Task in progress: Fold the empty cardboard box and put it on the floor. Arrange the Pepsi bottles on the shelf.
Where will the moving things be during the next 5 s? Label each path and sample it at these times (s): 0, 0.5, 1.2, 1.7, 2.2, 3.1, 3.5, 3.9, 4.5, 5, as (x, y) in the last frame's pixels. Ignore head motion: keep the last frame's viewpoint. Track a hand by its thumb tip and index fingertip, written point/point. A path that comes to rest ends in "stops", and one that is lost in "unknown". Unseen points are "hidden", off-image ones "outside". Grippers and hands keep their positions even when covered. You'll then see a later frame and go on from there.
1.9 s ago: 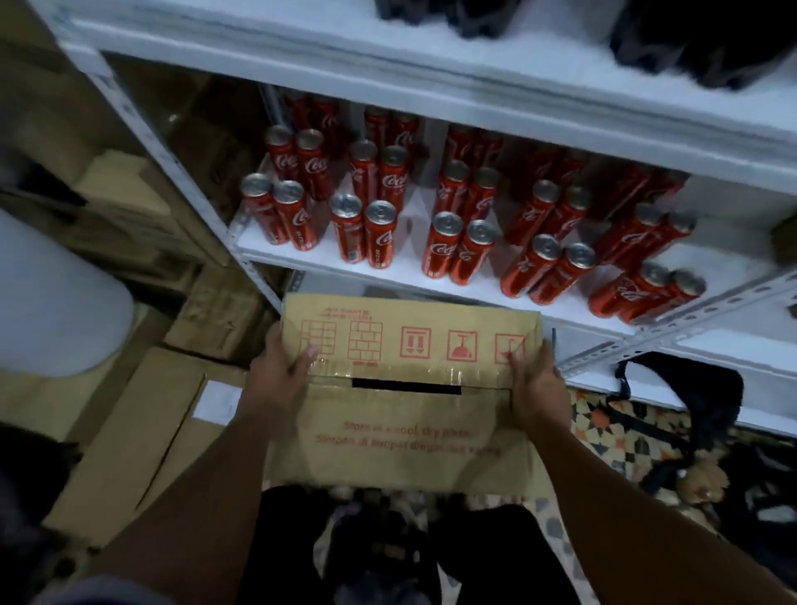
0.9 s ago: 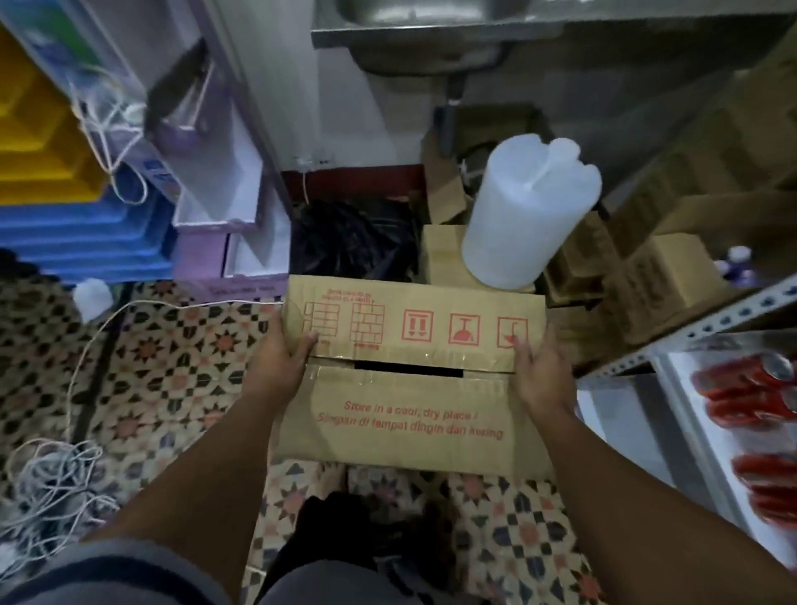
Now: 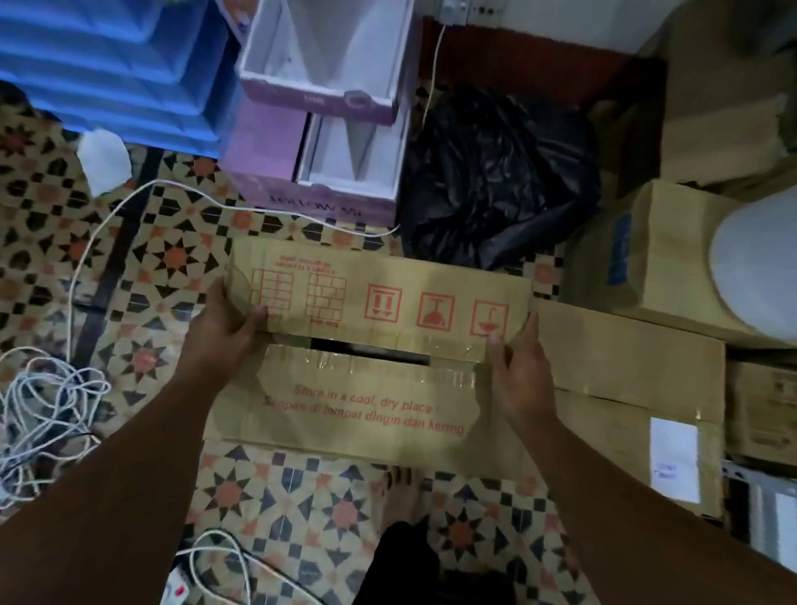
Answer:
cardboard box with red print: (371, 359) (384, 344) (399, 340) (633, 593) (633, 593) hidden hidden hidden hidden hidden
left hand: (268, 307)/(239, 277) (301, 310)/(288, 279) (341, 305)/(327, 261) outside unknown
right hand: (491, 329)/(527, 307) (480, 335)/(507, 305) (491, 333)/(509, 297) outside unknown

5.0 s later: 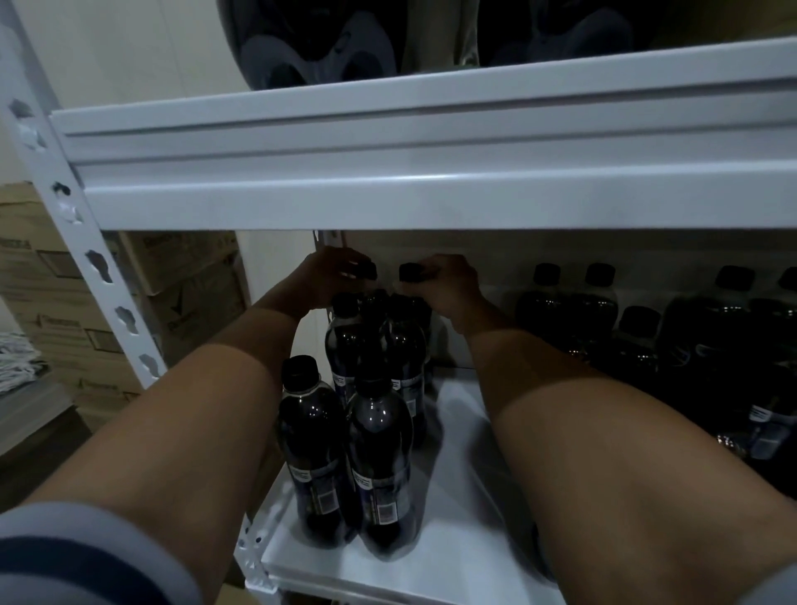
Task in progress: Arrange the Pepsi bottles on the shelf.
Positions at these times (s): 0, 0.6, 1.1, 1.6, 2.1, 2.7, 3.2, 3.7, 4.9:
small Pepsi bottle: (412, 297) (415, 297) (414, 297) (412, 294) (412, 295) (410, 297) (410, 296) (409, 295) (398, 287)
left hand: (361, 288)/(362, 267) (362, 288)/(360, 266) (371, 291)/(367, 273) (361, 297)/(366, 271) (364, 299)/(370, 266) (380, 298)/(361, 276) (365, 308)/(355, 276) (360, 282)/(358, 272) (351, 266)/(349, 250)
right hand: (397, 287)/(410, 274) (396, 285)/(405, 278) (406, 287)/(408, 283) (395, 286)/(403, 274) (396, 285)/(402, 275) (395, 288)/(403, 278) (394, 287)/(405, 278) (392, 286)/(404, 276) (396, 249)/(410, 267)

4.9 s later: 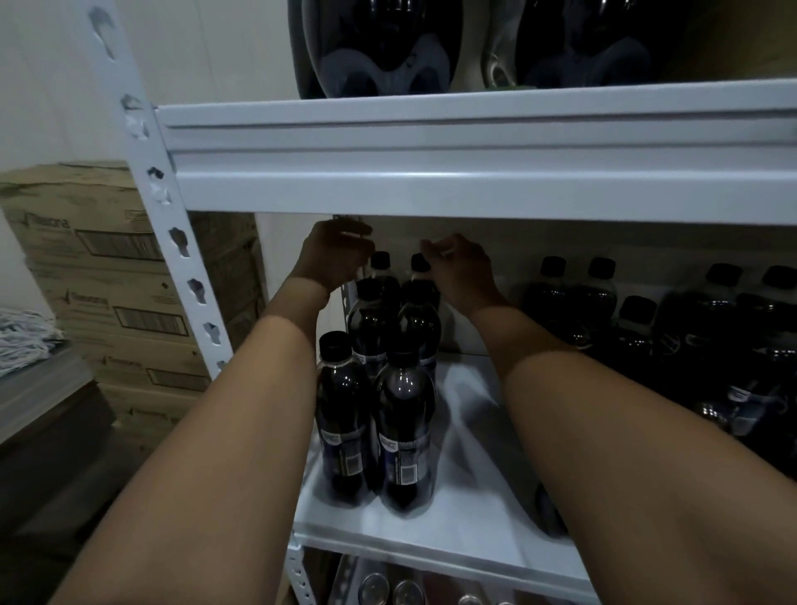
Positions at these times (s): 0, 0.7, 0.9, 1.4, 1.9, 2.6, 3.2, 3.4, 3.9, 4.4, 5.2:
left hand: (374, 253)/(371, 238) (376, 310)/(364, 285) (380, 311)/(362, 286) (391, 321)/(373, 296) (393, 315)/(371, 293) (387, 314)/(372, 293) (309, 285)/(342, 312) (332, 287)/(342, 324) (336, 288)/(357, 323) (340, 328)/(363, 347) (338, 325)/(364, 351)
right hand: (416, 239)/(427, 255) (403, 297)/(413, 281) (407, 296)/(413, 276) (401, 305)/(412, 286) (406, 301)/(414, 290) (406, 300)/(417, 296) (376, 351)/(383, 350) (364, 367)/(388, 342) (386, 374)/(388, 340) (385, 396)/(399, 358) (394, 386)/(395, 354)

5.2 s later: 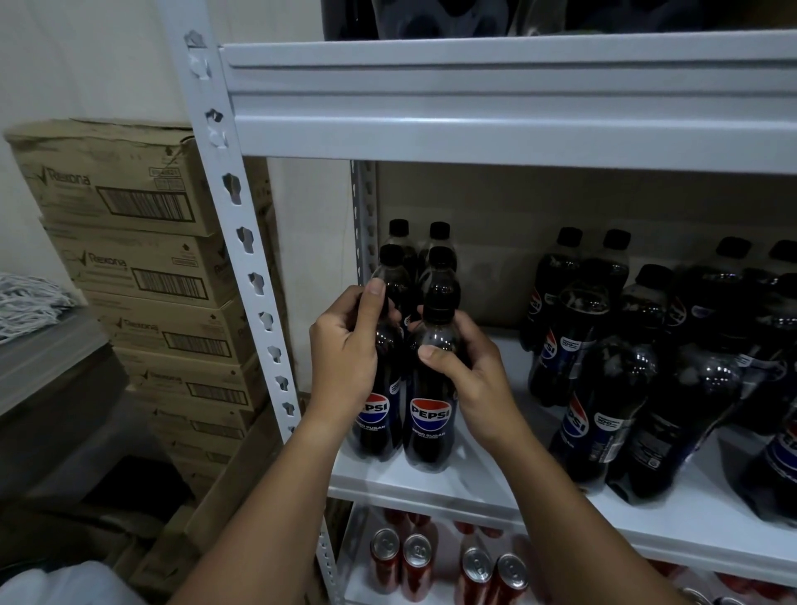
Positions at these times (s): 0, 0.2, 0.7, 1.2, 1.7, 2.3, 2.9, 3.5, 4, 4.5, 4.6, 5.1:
small Pepsi bottle: (432, 385) (430, 386) (428, 386) (431, 364) stops
small Pepsi bottle: (557, 273) (557, 273) (557, 273) (557, 273) (557, 273) (559, 257) (556, 251) stops
small Pepsi bottle: (610, 263) (610, 263) (610, 263) (610, 263) (610, 263) (620, 258) (618, 257) (614, 257) (619, 256) (625, 256) (622, 256) (609, 258)
left hand: (372, 282)/(393, 310) (370, 280)/(392, 310) (367, 275)/(390, 308) (398, 247)/(404, 251) (590, 229)/(591, 230) (551, 246)/(570, 234) (565, 245)/(568, 235) (575, 250)/(567, 231) (567, 258)/(561, 233) (572, 263)/(570, 233) stops
right hand: (425, 342)/(423, 314) (421, 344)/(423, 315) (419, 346)/(420, 317) (434, 329)/(445, 284) (643, 215)/(634, 199) (629, 244)/(619, 233) (609, 251)/(616, 234) (610, 246)/(614, 237) (612, 246)/(615, 234) (608, 253)/(624, 236) (611, 253)/(624, 241) (606, 244)/(613, 235)

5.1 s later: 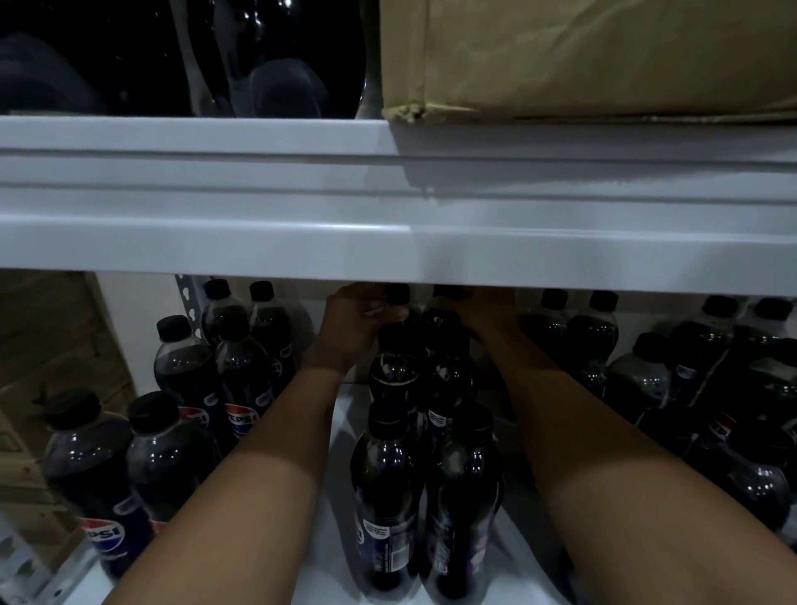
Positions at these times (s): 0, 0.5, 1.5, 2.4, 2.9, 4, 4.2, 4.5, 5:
left hand: (404, 318)/(397, 291) (401, 316)/(397, 296) (404, 311)/(403, 286) (403, 312)/(402, 288) (402, 312)/(396, 304) (394, 321)/(400, 284) (384, 328)/(393, 293) (379, 324)/(391, 289) (378, 314)/(373, 282)
right hand: (436, 299)/(449, 288) (425, 306)/(445, 297) (436, 310)/(449, 306) (430, 302)/(445, 284) (435, 296)/(442, 280) (448, 325)/(449, 298) (448, 328)/(446, 314) (439, 329)/(440, 311) (459, 299)/(455, 288)

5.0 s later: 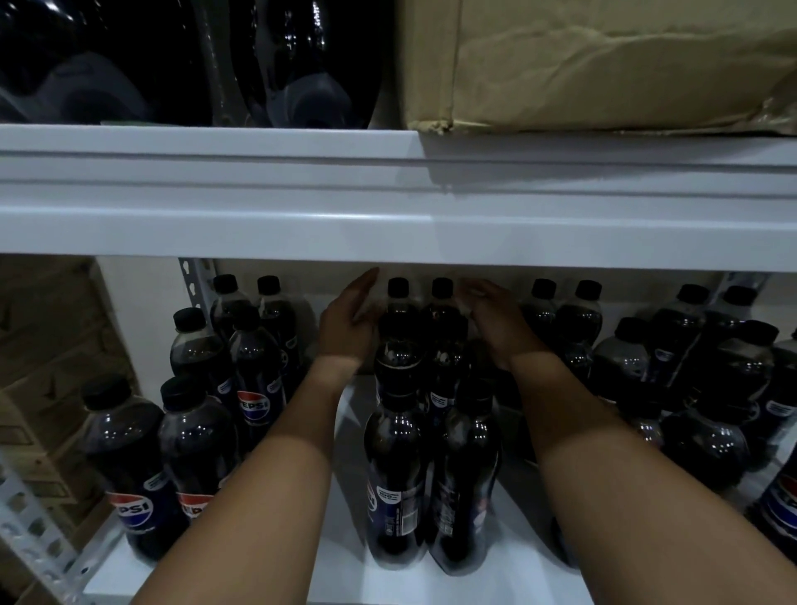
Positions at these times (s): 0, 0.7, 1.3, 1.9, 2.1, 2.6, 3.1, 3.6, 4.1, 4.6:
left hand: (381, 304)/(376, 275) (425, 342)/(411, 311) (408, 355)/(395, 317) (407, 374)/(394, 323) (402, 385)/(390, 327) (408, 391)/(391, 325) (390, 379)/(366, 321) (418, 420)/(412, 371) (390, 432)/(384, 372) (397, 434)/(380, 376)
right hand: (456, 290)/(452, 280) (443, 338)/(449, 310) (440, 346)/(444, 324) (442, 375)/(452, 331) (441, 374)/(455, 330) (436, 382)/(451, 332) (443, 372)/(454, 326) (444, 421)/(463, 377) (425, 441)/(456, 380) (428, 451)/(459, 382)

